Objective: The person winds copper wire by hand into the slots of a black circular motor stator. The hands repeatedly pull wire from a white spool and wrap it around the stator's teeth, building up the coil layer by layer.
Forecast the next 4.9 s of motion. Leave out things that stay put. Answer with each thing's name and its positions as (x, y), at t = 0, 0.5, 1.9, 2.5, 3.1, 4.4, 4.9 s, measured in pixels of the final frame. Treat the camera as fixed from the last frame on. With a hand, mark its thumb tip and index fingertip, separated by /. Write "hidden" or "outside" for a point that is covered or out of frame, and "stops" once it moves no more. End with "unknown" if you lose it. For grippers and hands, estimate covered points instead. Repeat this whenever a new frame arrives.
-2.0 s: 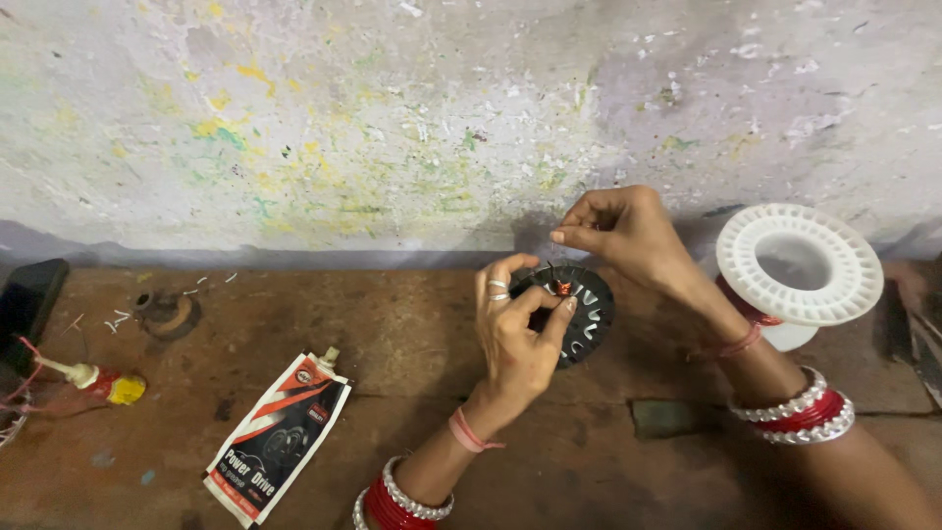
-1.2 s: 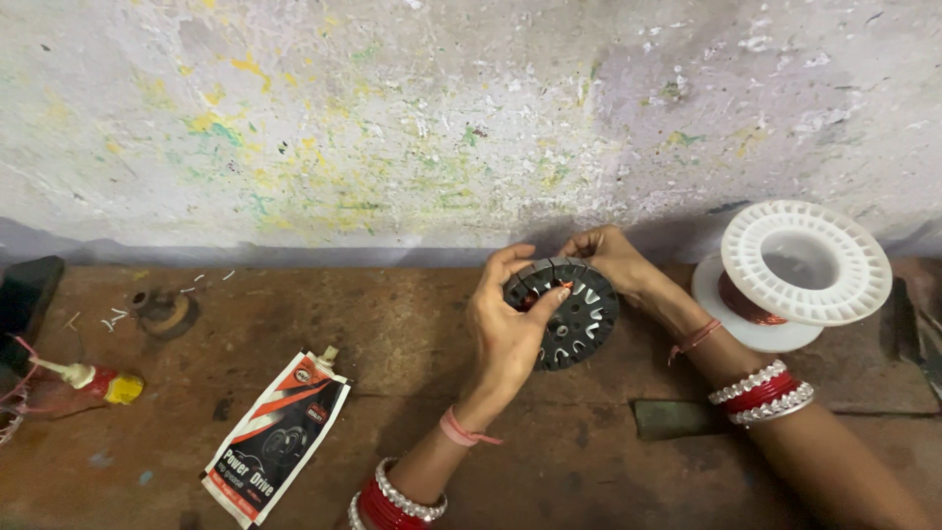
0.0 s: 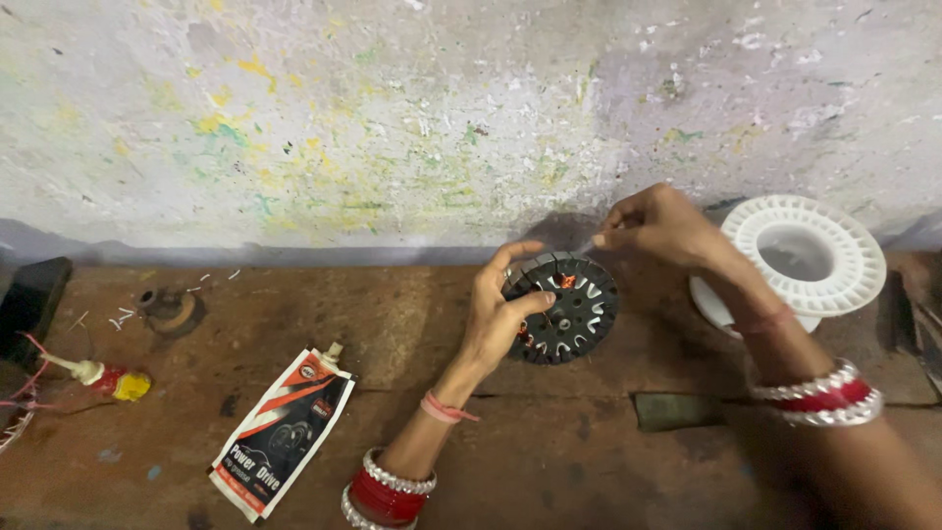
white spool of copper wire: (789, 269) (789, 269) (789, 269) (789, 269) (760, 269) (802, 254) (802, 254)
thin copper wire strand: (589, 246) (589, 263) (574, 324) hidden hidden (591, 303) (556, 249)
left hand: (550, 299)/(543, 247) (547, 294)/(542, 255) (540, 281)/(537, 250) (574, 332)/(572, 311) (581, 322)/(569, 312) (565, 299)/(551, 296) (558, 289)/(547, 292)
right hand: (601, 242)/(600, 240) (601, 265)/(593, 264) (592, 337)/(591, 334) (656, 212)/(673, 208) (710, 265)/(727, 186) (614, 305)/(604, 297) (563, 229)/(569, 221)

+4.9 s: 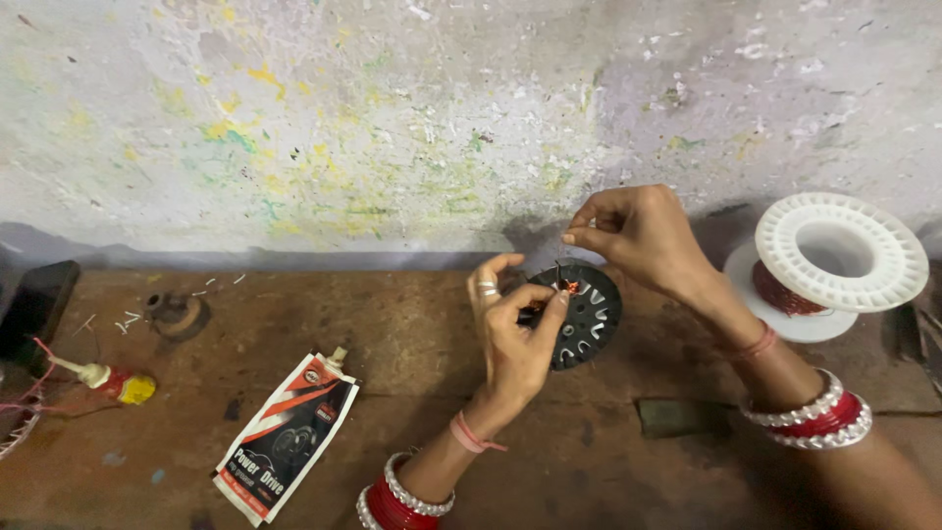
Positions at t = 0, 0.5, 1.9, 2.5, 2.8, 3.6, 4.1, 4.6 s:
thin copper wire strand: (562, 258) (563, 261) (558, 263) (559, 265) (559, 262) (559, 263) (592, 249) (596, 259)
left hand: (565, 299)/(553, 301) (572, 307)/(566, 297) (567, 306)/(551, 305) (556, 303)/(524, 250) (553, 305)/(547, 260) (551, 307)/(547, 260) (554, 302)/(552, 260) (556, 300)/(555, 264)
right hand: (570, 237)/(576, 229) (560, 247)/(563, 245) (562, 267)/(558, 265) (562, 276)/(558, 270) (558, 273)/(566, 273) (556, 271)/(566, 271) (610, 243)/(612, 245) (614, 258)/(622, 247)

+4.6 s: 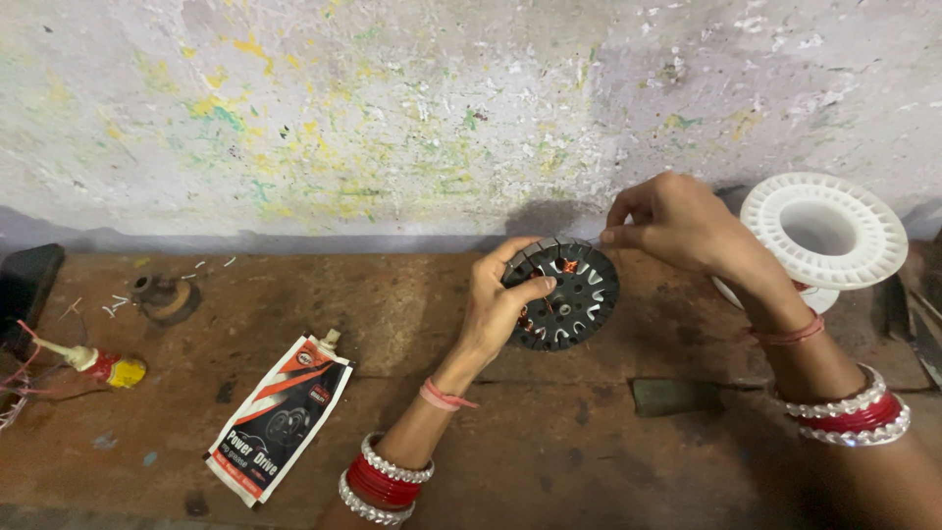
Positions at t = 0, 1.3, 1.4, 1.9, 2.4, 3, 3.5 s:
thin copper wire strand: (590, 243) (567, 301) (566, 301) (580, 304) (595, 248) (548, 247) (552, 250)
left hand: (551, 283)/(550, 248) (546, 274)/(539, 255) (546, 273)/(541, 253) (553, 301)/(566, 287) (572, 291)/(562, 283) (559, 288)/(547, 287) (557, 288)/(530, 240)
right hand: (609, 241)/(616, 231) (582, 310)/(577, 304) (578, 313)/(575, 308) (589, 310)/(573, 297) (607, 231)/(610, 235) (551, 230)/(557, 227) (558, 251)/(557, 251)

